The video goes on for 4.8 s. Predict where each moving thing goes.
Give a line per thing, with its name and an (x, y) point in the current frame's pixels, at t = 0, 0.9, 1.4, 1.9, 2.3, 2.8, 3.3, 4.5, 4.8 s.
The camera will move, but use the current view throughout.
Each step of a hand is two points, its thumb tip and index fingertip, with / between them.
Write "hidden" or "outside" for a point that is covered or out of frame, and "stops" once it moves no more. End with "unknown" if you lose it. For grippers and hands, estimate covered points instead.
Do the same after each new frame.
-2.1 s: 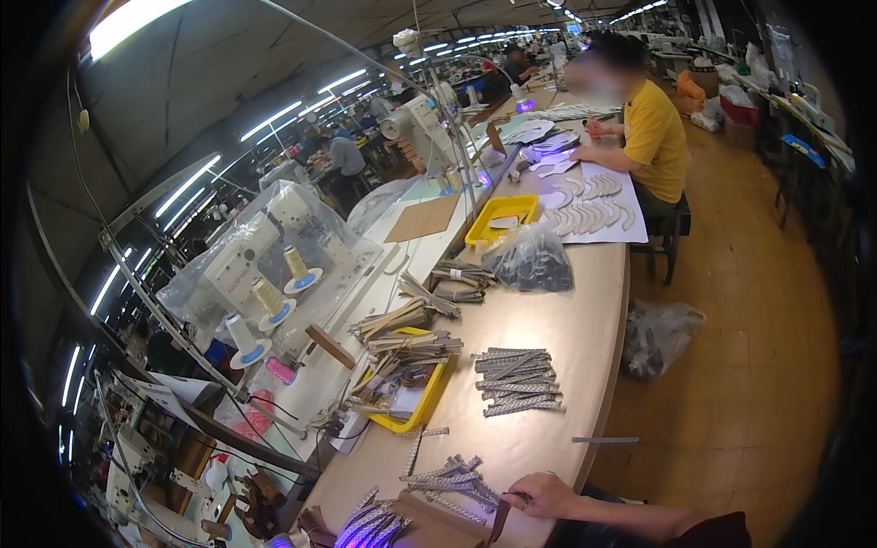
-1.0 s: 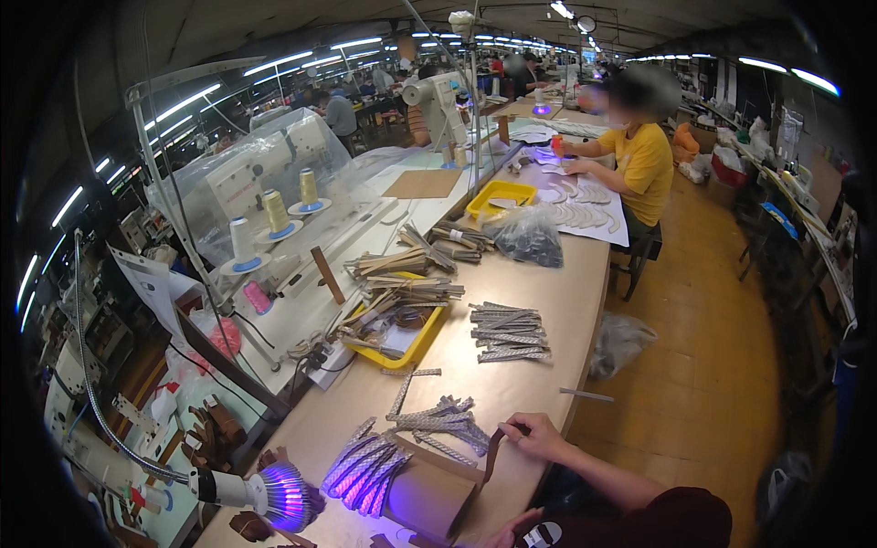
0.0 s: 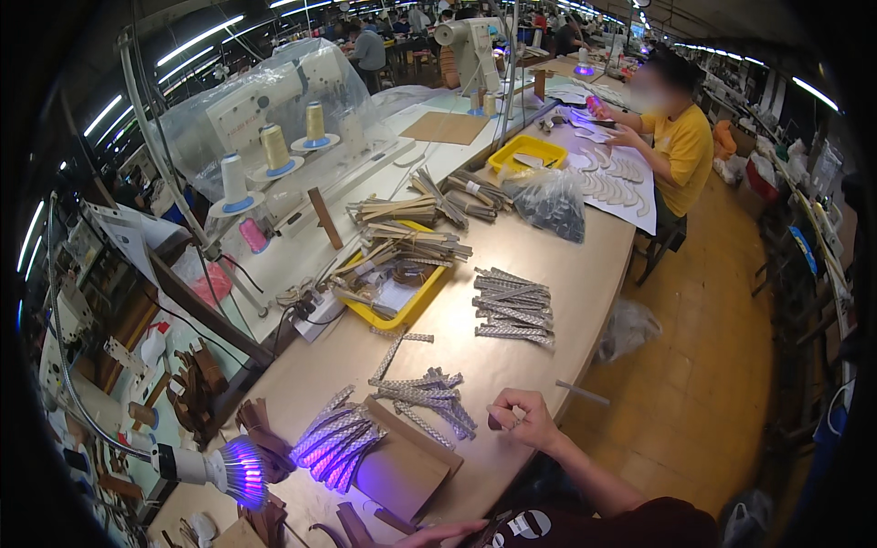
brown leather strip: (496, 419) (440, 456) (374, 488) (394, 488) (386, 480) stops
brown leather strip: hidden (357, 530) (357, 530) (357, 530) (357, 530) (364, 535) outside (448, 486) (431, 500)
left hand: outside/(470, 535) outside (394, 494)/(370, 473) (384, 499)/(370, 494) (380, 502)/(369, 504) (370, 529)/(359, 521) outside (464, 536)/(457, 525) (435, 536)/(409, 524)
right hand: (489, 410)/(493, 417) (438, 450)/(455, 455) (393, 489)/(389, 468) (420, 471)/(429, 468) (408, 450)/(413, 443) (433, 432)/(433, 429) outside/(387, 535) (448, 481)/(453, 464) (449, 522)/(416, 494)

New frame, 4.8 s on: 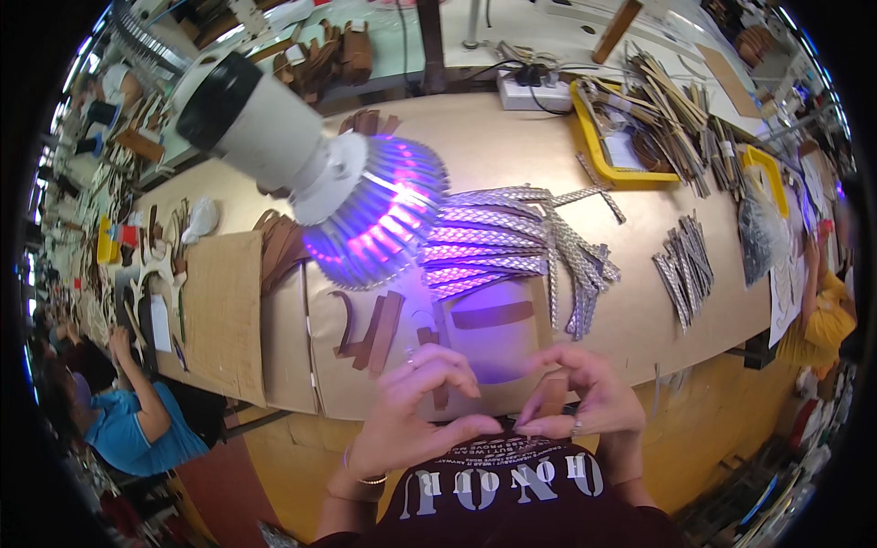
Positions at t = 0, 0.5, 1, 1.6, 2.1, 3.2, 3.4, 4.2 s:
brown leather strip: (545, 397) (490, 411) (491, 353) (498, 347) stops
silver woven strap: (656, 388) (656, 388) (656, 388) hidden hidden (537, 387) (558, 374) (556, 359)
silver woven strap: hidden hidden (686, 285) (663, 279) (659, 318) (611, 173) (560, 70) (529, 51)
left hand: (499, 432)/(482, 394) (489, 414)/(485, 395) (440, 362)/(424, 350) (438, 392)/(439, 386) (579, 409)/(604, 396) (500, 391)/(501, 381) (534, 390)/(538, 386) (527, 384)/(542, 373)
right hand: (530, 430)/(522, 371) (488, 435)/(479, 337) (521, 346)/(525, 327) (660, 283)/(667, 282) (648, 319)/(659, 319) (597, 192)/(600, 183) (564, 77)/(568, 76) (549, 69)/(544, 60)

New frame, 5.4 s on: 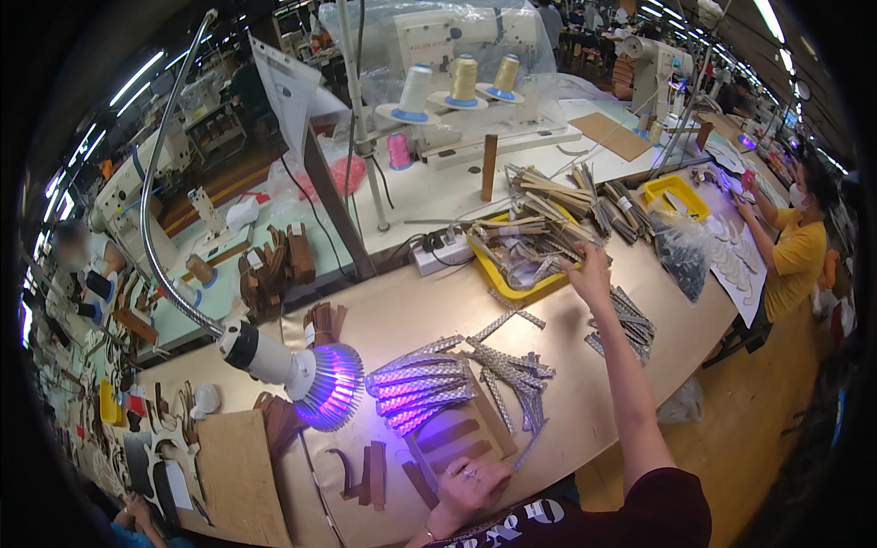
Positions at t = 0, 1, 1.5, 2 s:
silver woven strap: (521, 458) (455, 437) (457, 437) (461, 410)
left hand: (503, 471)/(509, 467) (440, 453)/(430, 442) (424, 456)/(412, 444) (435, 459)/(441, 447)
right hand: (563, 259)/(576, 244) (468, 434)/(464, 424) (454, 433)/(443, 393) (465, 405)/(492, 348)

